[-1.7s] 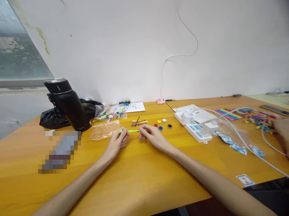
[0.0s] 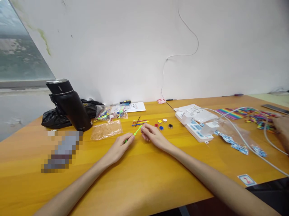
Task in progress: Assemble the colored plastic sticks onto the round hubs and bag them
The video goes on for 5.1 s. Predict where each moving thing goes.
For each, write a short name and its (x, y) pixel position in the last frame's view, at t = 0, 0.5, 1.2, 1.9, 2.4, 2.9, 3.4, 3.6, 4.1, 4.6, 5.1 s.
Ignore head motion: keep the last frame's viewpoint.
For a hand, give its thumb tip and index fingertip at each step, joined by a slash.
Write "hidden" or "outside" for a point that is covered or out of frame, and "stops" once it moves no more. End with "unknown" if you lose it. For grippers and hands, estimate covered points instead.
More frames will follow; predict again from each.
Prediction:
green plastic stick: (138, 130) (138, 129) (139, 122) (137, 125) stops
green round hub: (126, 141) (122, 137) (121, 136) (128, 137) (134, 137) (136, 139) (177, 112) (177, 130) (173, 133) stops
left hand: (135, 137)/(131, 145) (132, 134)/(131, 137) (130, 132)/(128, 131) unknown
right hand: (141, 128)/(142, 134) (145, 124)/(149, 130) (146, 123)/(146, 124) (142, 129)/(140, 127) (135, 142)/(133, 136) (136, 144)/(134, 139) (175, 114)/(176, 111) (177, 130)/(177, 128) (174, 134)/(174, 130) (155, 143)/(161, 147) (147, 138)/(151, 142)

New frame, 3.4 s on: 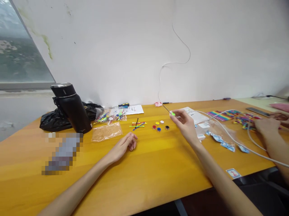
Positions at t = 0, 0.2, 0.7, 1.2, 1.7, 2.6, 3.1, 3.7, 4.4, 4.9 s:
green round hub: (173, 114) (173, 131) (170, 133) stops
left hand: (133, 135)/(136, 141) (134, 136)/(137, 143) (135, 137)/(138, 143) (133, 141)/(127, 145) (135, 144)/(130, 148) stops
right hand: (172, 116)/(172, 114) (173, 131)/(173, 129) (170, 134)/(171, 131) (154, 143)/(158, 147) (146, 139)/(150, 142) (147, 140)/(151, 144) stops

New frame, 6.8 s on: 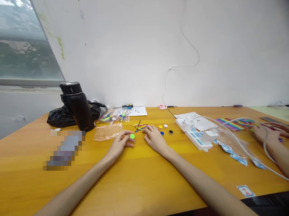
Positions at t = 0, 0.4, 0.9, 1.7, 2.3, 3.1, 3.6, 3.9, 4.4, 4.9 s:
green plastic stick: (140, 128) (140, 129) (138, 136) (143, 135) (141, 138) (135, 140) (134, 142) (134, 140) (135, 139) (137, 139)
green round hub: (132, 137) (129, 134) (128, 135) (135, 140) (135, 138) (136, 141) (137, 141) stops
left hand: (133, 134)/(133, 135) (130, 133)/(130, 134) (133, 135)/(133, 134) (139, 142)/(140, 140) (139, 142)/(138, 137) (140, 144)/(138, 139) (140, 145)/(139, 139) (140, 144)/(138, 139) (140, 143)/(139, 139) (141, 142)/(142, 139)
right hand: (147, 134)/(143, 134) (146, 134)/(144, 133) (144, 133)/(143, 133) (140, 138)/(141, 139) (141, 138)/(139, 135) (139, 141)/(138, 141) (138, 143)/(141, 143) (139, 141)/(141, 141) stops

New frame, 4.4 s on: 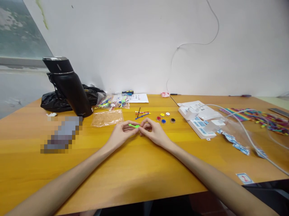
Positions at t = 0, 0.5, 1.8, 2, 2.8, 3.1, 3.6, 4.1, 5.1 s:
green plastic stick: (135, 126) (137, 125) (116, 117) (118, 127) (109, 132) stops
green round hub: (137, 127) (138, 126) (114, 117) (118, 127) (107, 131) stops
blue round hub: (163, 121) (163, 121) (163, 121) (163, 121) (163, 121) (163, 121) (163, 122) (143, 126) (140, 129)
left hand: (140, 129)/(139, 126) (141, 128)/(142, 126) (114, 115)/(115, 115) (119, 124)/(120, 123) (111, 125)/(110, 127) (125, 120)/(123, 124) (138, 139)/(136, 143) (138, 127)/(140, 126) (139, 128)/(141, 128)
right hand: (139, 128)/(142, 128) (140, 128)/(142, 129) (140, 130)/(139, 133) (140, 130)/(139, 133) (140, 131)/(139, 134) (142, 128)/(140, 131) (161, 120)/(161, 118) (142, 127)/(146, 127) (142, 126)/(136, 119)

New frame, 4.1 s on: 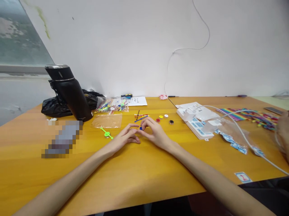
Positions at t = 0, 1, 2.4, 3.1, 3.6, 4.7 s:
blue round hub: (141, 128) (139, 132) (136, 129) (137, 129) (137, 129) (135, 125)
blue plastic stick: (140, 119) (135, 121) (134, 128) (136, 128) (135, 128) (134, 123)
left hand: (137, 130)/(139, 129) (138, 131)/(140, 131) (139, 130)/(136, 126) (139, 132)/(138, 126) (140, 133)/(141, 127) (135, 126)/(135, 123)
right hand: (141, 130)/(144, 129) (141, 129)/(135, 121) (139, 130)/(138, 129) (138, 131)/(137, 126) (138, 132)/(138, 130) (137, 133)/(138, 140)

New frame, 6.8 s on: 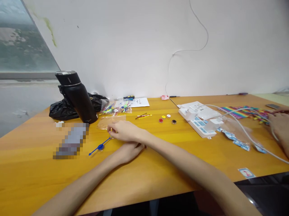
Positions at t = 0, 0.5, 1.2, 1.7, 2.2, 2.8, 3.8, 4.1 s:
red round hub: (161, 121) (153, 126) (141, 134) (141, 136) (142, 135) (138, 129) stops
red plastic stick: (144, 116) (144, 116) (144, 116) (144, 116) (142, 117) (140, 121) (137, 129) (137, 131)
left hand: (144, 144)/(146, 143) (146, 142)/(150, 146) (142, 139)/(145, 136) (143, 139)/(147, 139) (144, 137)/(147, 138) (141, 133)/(139, 128) stops
right hand: (111, 133)/(110, 134) (160, 119)/(159, 120) (142, 136)/(141, 131) (147, 119)/(143, 116) (145, 117)/(143, 118) (143, 125)/(141, 123) (141, 129)/(141, 129) (140, 130)/(140, 131)

